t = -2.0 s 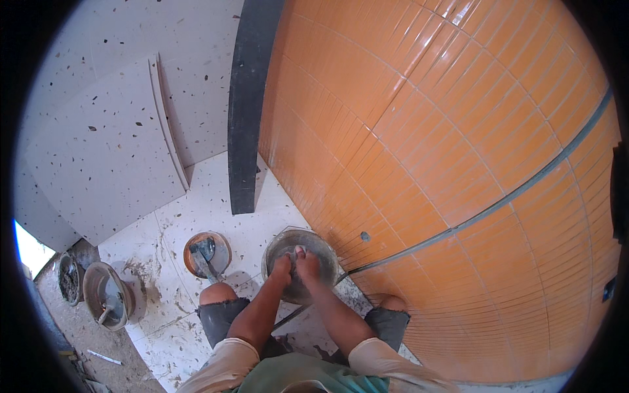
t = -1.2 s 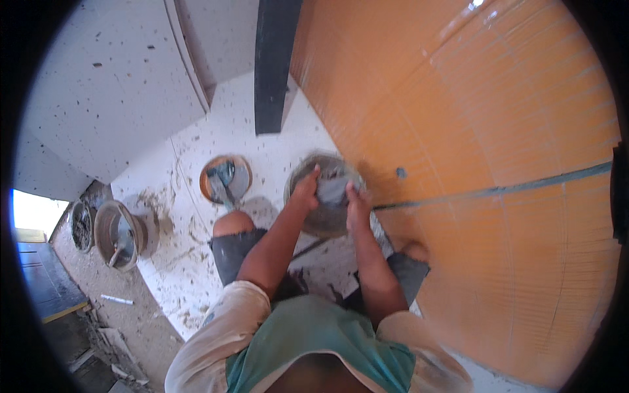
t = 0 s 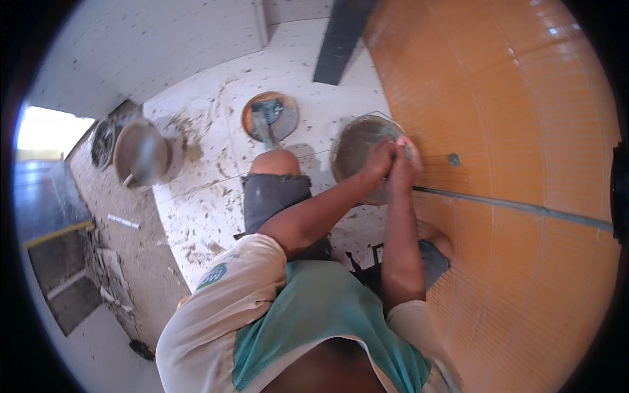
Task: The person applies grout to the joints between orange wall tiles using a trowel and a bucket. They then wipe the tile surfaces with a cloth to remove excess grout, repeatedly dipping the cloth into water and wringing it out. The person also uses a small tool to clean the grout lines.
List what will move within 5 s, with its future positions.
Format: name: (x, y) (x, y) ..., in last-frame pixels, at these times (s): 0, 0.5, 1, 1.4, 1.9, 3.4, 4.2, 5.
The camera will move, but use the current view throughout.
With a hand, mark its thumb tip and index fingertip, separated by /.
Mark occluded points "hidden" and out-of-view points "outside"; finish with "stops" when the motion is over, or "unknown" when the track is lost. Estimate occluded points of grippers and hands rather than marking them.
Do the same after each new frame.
gray cloth: (402, 151) (377, 148) (374, 157) (380, 149) (381, 142) (419, 152) (423, 169) (442, 153)
left hand: (392, 143)/(398, 142) (370, 143)/(371, 145) (379, 136)/(381, 142) (368, 105)/(367, 121) (372, 109)/(375, 120) (406, 106)/(416, 125) (470, 147)/(444, 140) (460, 106)/(453, 125)
right hand: (403, 141)/(398, 139) (396, 148)/(395, 148) (377, 158)/(391, 146) (400, 155)/(398, 154) (384, 164)/(389, 162) (427, 155)/(435, 143) (434, 124)/(419, 137) (472, 133)/(451, 132)

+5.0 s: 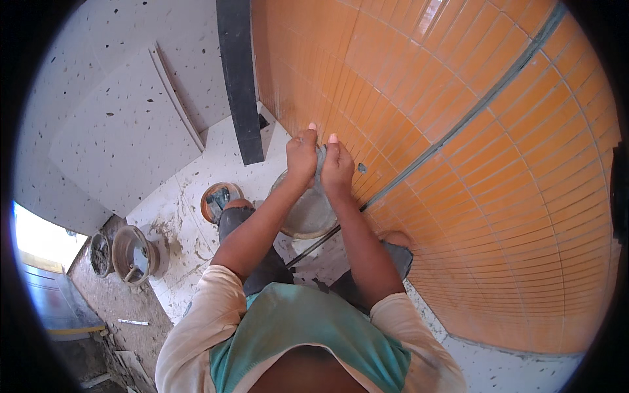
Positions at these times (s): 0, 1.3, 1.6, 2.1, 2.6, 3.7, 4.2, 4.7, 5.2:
gray cloth: (320, 165) (351, 158) (373, 190) (372, 196) (400, 106) (350, 72) (362, 54) (345, 74) (352, 75)
left hand: (312, 126)/(316, 141) (339, 107)/(346, 122) (343, 153)/(355, 165) (373, 178)/(379, 165) (421, 123)/(408, 97) (364, 77)/(360, 60) (370, 63)/(369, 51) (343, 69)/(343, 58) (347, 57)/(349, 51)
right hand: (330, 138)/(325, 147) (376, 135)/(373, 132) (381, 147)/(385, 143) (411, 185)/(411, 183) (401, 265)/(406, 261) (396, 257)/(405, 252) stops

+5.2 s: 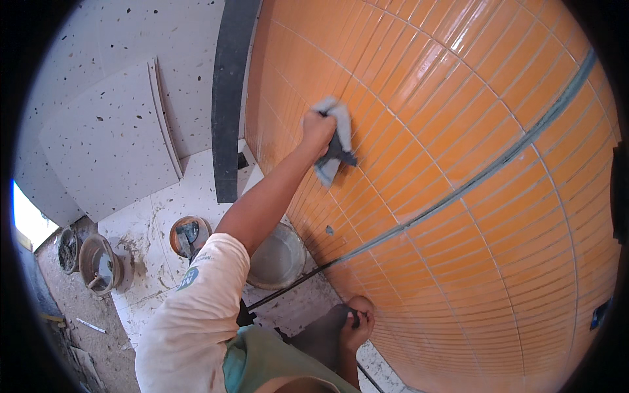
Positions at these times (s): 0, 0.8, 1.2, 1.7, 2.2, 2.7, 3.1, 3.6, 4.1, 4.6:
gray cloth: (334, 138) (366, 78) (362, 70) (342, 96) (402, 140) (401, 78) (410, 73) (415, 65) (432, 55) (423, 131)
left hand: (333, 119)/(336, 112) (361, 67)/(366, 58) (364, 51)/(371, 43) (353, 64)/(354, 58) (412, 145)/(413, 106) (407, 85)/(411, 60) (420, 77)/(419, 57) (426, 67)/(422, 45) (464, 88)/(453, 67) (455, 132)/(448, 114)

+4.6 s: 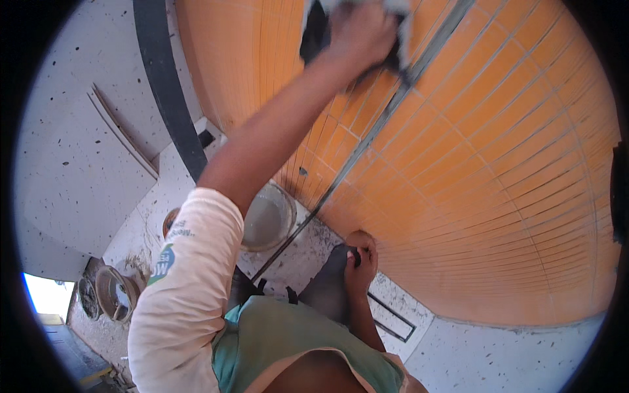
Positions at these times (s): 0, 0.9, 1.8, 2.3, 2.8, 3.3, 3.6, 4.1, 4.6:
gray cloth: (352, 37) (275, 129) (297, 150) (349, 143) (502, 155) (556, 57) (523, 154) (472, 211) (488, 179)
left hand: (388, 27)/(376, 13) (292, 122)/(292, 120) (316, 145)/(313, 140) (366, 159)/(363, 143) (506, 183)/(527, 157) (578, 93)/(581, 72) (522, 165)/(558, 162) (465, 217)/(500, 221) (486, 201)/(505, 186)

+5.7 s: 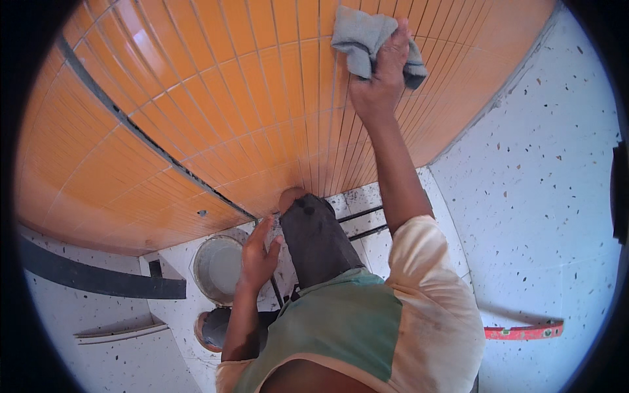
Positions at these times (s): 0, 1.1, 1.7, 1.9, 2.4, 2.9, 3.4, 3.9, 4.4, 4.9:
gray cloth: (374, 44) (435, 74) (411, 89) (373, 154) (341, 161) (367, 169) (465, 87) (462, 84) (476, 49) (487, 62)
left hand: (277, 240)/(268, 220) (141, 75)/(111, 47) (139, 83)/(106, 55) (148, 69)/(113, 39) (154, 64)/(117, 33) (152, 65)/(122, 34) (138, 75)/(106, 47) (134, 78)/(103, 53) unknown
right hand: (352, 67)/(378, 37) (416, 76)/(437, 72) (399, 97)/(417, 92) (362, 150)/(366, 149) (326, 157)/(333, 151) (363, 168)/(361, 169) (452, 85)/(468, 83) (455, 84)/(460, 80) (470, 48)/(481, 46) (486, 49)/(493, 49)

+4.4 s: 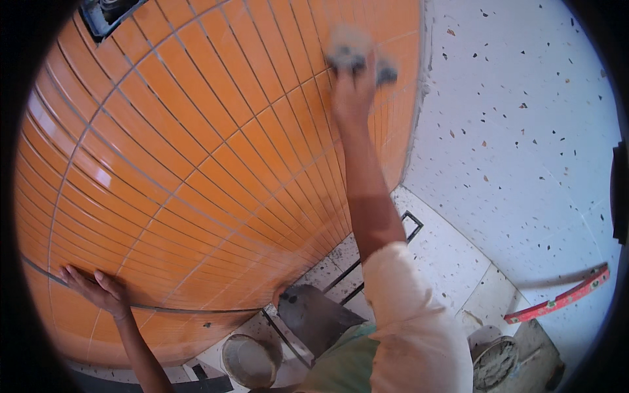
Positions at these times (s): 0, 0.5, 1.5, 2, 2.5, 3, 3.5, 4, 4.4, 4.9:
gray cloth: (356, 54) (382, 55) outside outside (233, 106) (259, 85) (259, 29) (264, 50) (257, 46) (193, 97)
right hand: (345, 60)/(361, 44) (370, 43)/(382, 35) outside outside (242, 116)/(237, 64) (269, 106)/(253, 69) (264, 66)/(250, 18) (269, 78)/(260, 21) (270, 65)/(258, 15) (211, 116)/(191, 74)

